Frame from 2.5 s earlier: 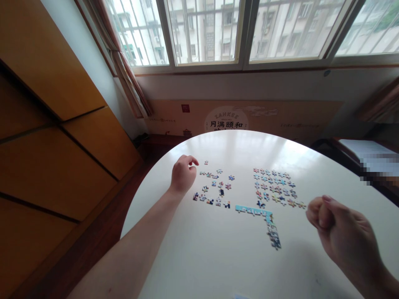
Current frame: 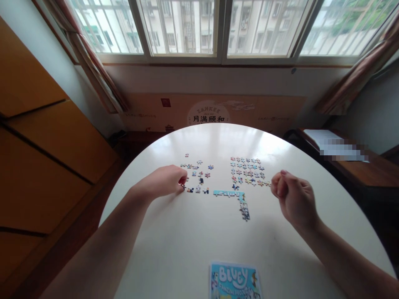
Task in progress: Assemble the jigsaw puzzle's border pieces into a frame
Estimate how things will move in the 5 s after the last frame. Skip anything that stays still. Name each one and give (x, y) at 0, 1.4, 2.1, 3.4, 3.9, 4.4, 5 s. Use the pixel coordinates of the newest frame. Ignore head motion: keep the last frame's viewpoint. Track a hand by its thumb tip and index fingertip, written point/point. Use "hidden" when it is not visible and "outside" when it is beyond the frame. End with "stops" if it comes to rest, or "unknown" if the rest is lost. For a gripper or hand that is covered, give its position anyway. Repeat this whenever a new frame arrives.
left hand: (180, 190)/(180, 189) (181, 184)/(186, 183) (180, 187)/(186, 189) (181, 174)/(183, 177) (179, 171)/(180, 174) (174, 166)/(176, 169) (177, 160)/(174, 172)
right hand: (281, 173)/(286, 198) (254, 192)/(256, 210) (255, 193)/(256, 210) (256, 192)/(258, 210) (257, 191)/(259, 210) stops

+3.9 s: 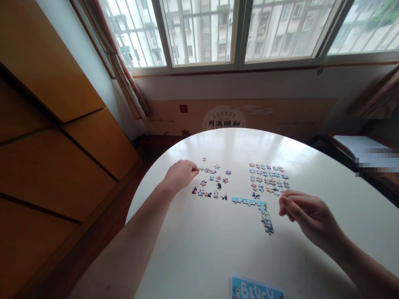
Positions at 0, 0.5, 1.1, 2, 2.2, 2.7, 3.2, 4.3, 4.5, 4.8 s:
small reddish jigsaw edge piece: (204, 159) (204, 159) (204, 159) (204, 159) (204, 159) (204, 159) (203, 156) (250, 179) (263, 203) (262, 208)
left hand: (197, 172)/(198, 176) (193, 167)/(194, 171) (195, 161)/(192, 173) (189, 163)/(195, 162) (189, 164)/(196, 164) (193, 159)/(195, 157) (201, 158)/(201, 157) (242, 178)/(234, 178) (257, 204)/(244, 204) (259, 210)/(247, 210)
right hand: (283, 199)/(285, 220) (283, 199)/(285, 220) (285, 197)/(287, 219) (286, 195)/(288, 218) (286, 196)/(287, 217) (289, 191)/(288, 213) (288, 192)/(287, 214) (276, 200)/(271, 209) (269, 208)/(263, 205) (267, 215)/(262, 208)

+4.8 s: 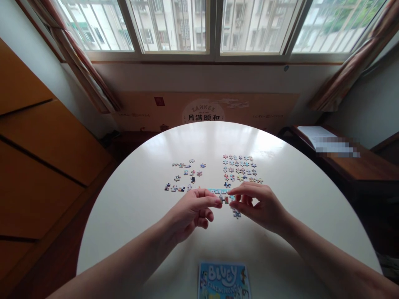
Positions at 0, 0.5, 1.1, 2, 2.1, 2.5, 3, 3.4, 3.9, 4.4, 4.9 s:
small reddish jigsaw edge piece: (224, 199) (229, 202) (231, 205) (239, 218) stops
left hand: (224, 201)/(215, 202) (228, 203)/(219, 203) (233, 207)/(223, 204) (232, 216)/(243, 214) (234, 217)/(243, 215) (235, 216)/(243, 214) (234, 217)/(242, 215) (240, 217)/(243, 218) (238, 212)/(242, 215) stops
right hand: (232, 205)/(228, 198) (234, 208)/(236, 208) (237, 209)/(235, 210) (246, 222)/(242, 225) (246, 221)/(241, 224) (245, 222)/(241, 223) (245, 222)/(241, 224) (247, 220)/(241, 222) (249, 220)/(243, 220) (249, 220)/(244, 220) (251, 212)/(246, 214)

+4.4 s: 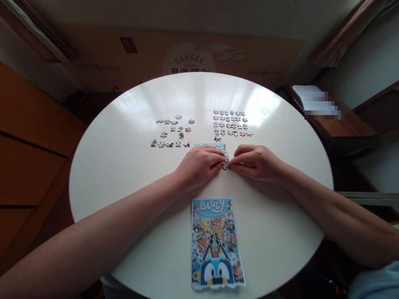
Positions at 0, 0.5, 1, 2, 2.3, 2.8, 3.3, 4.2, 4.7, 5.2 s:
left hand: (225, 163)/(228, 165) (223, 161)/(225, 164) (212, 160)/(222, 162) (216, 163)/(222, 169) (216, 163)/(222, 170) (210, 159)/(215, 167) (210, 157)/(214, 165) (208, 160)/(213, 165) (206, 155)/(213, 161) (205, 152)/(212, 159)
right hand: (234, 167)/(229, 168) (236, 161)/(231, 163) (236, 163)/(231, 164) (234, 167)/(230, 169) (234, 166)/(231, 169) (237, 160)/(232, 163) (232, 146)/(231, 150) (245, 125)/(253, 143) (256, 117)/(253, 148) (254, 122)/(254, 151)

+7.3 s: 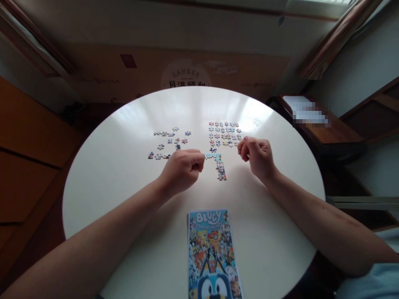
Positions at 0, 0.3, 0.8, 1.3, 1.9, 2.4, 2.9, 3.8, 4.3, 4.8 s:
left hand: (192, 167)/(197, 175) (194, 167)/(200, 173) (193, 164)/(194, 173) (193, 163)/(194, 172) (191, 162)/(192, 171) (192, 162)/(193, 171) (195, 160)/(195, 171) (197, 160)/(199, 170) (193, 167)/(197, 176) (150, 139)/(161, 141)

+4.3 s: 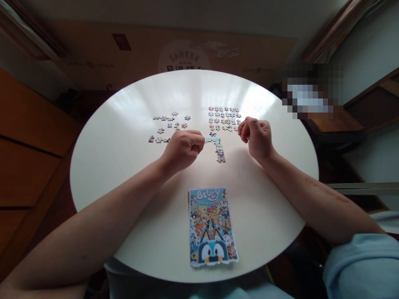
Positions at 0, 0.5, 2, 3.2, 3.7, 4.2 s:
left hand: (192, 149)/(196, 158) (148, 119)/(159, 121) (128, 119)/(131, 114) (152, 126)/(159, 125) stops
right hand: (246, 113)/(246, 140) (243, 122)/(244, 143) (242, 125)/(243, 148) (242, 125)/(243, 149) (245, 122)/(245, 145) (244, 123)/(244, 145)

